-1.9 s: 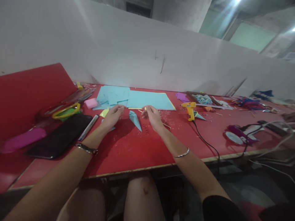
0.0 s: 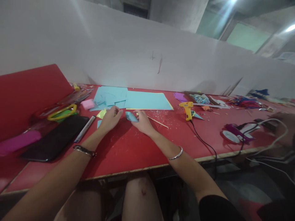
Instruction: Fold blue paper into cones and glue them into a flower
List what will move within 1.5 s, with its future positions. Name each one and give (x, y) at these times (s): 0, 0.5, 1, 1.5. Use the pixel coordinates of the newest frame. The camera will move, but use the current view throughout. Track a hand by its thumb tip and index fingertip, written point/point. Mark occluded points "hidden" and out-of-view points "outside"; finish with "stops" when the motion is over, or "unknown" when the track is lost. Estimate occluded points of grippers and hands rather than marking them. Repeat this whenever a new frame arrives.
blue paper cone: (132, 117) (131, 109) (124, 109) (122, 112)
left hand: (122, 111)/(120, 113) (129, 114)/(128, 118) (127, 111)/(127, 111) (129, 114)/(124, 117)
right hand: (132, 122)/(133, 113) (133, 114)/(135, 110) (129, 118)/(129, 112) (128, 119)/(127, 116)

